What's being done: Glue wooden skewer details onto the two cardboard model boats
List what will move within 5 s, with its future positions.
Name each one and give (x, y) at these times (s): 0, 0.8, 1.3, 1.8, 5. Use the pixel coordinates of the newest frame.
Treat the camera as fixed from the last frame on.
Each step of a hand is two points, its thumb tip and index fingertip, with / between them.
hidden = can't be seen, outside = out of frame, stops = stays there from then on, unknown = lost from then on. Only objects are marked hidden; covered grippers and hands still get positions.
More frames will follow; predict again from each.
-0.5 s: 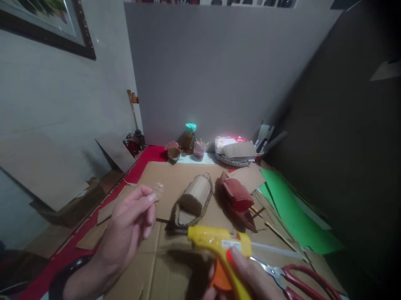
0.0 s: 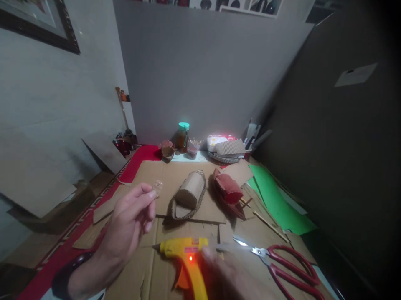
short wooden stick: hidden (230, 204) (221, 209) (218, 211) (215, 211)
small cardboard paddle blade: (158, 187) (201, 213) (201, 221) (200, 224) (209, 223)
left hand: (159, 191)/(154, 197) (204, 209)/(196, 222) (206, 215)/(195, 232) (204, 220)/(192, 235) unknown

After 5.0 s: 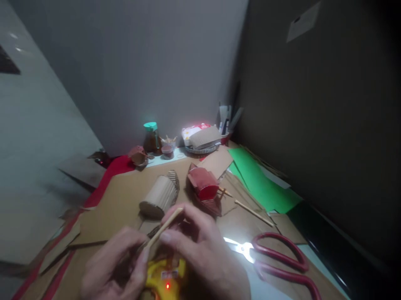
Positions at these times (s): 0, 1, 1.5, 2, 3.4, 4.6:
short wooden stick: (164, 227) (208, 213) (232, 185) hidden (201, 212) (207, 212)
small cardboard paddle blade: (152, 248) (190, 223) hidden hidden hidden hidden
right hand: (156, 234)/(161, 229) (205, 217)/(198, 221) (239, 191)/(241, 200) (233, 201)/(232, 209) (209, 214)/(209, 221) (231, 188)/(229, 195)

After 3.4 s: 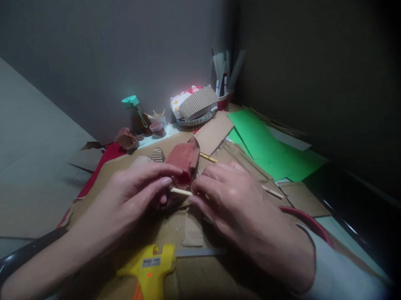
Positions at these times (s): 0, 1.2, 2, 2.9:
short wooden stick: (182, 193) (190, 192) (186, 188) (175, 189)
red cardboard model boat: (182, 163) (182, 164) (179, 163) (160, 170)
left hand: (173, 179)/(185, 177) (180, 182)/(182, 182) (177, 178)/(183, 180) (135, 195)/(143, 197)
right hand: (194, 194)/(195, 202) (216, 156)/(215, 167) (196, 191)/(193, 200) (190, 195)/(190, 206)

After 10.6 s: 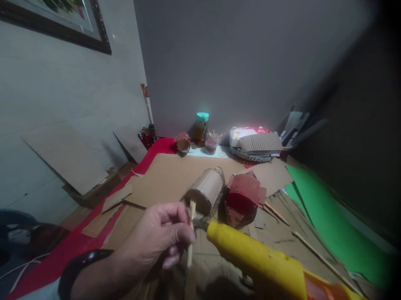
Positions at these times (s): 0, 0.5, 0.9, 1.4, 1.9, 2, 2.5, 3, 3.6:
short wooden stick: (191, 232) (173, 201) (172, 218) (214, 267) (258, 252) (262, 254) (264, 230) (254, 219) (256, 220)
small cardboard paddle blade: hidden (178, 236) (178, 271) outside outside outside hidden hidden hidden
left hand: (205, 233)/(183, 234) (186, 198)/(171, 206) (188, 216)/(169, 223) (234, 262)/(206, 276) (271, 247)/(248, 262) (276, 248)/(249, 261) (263, 261)/(245, 256) (264, 221)/(261, 204) (268, 216)/(263, 219)

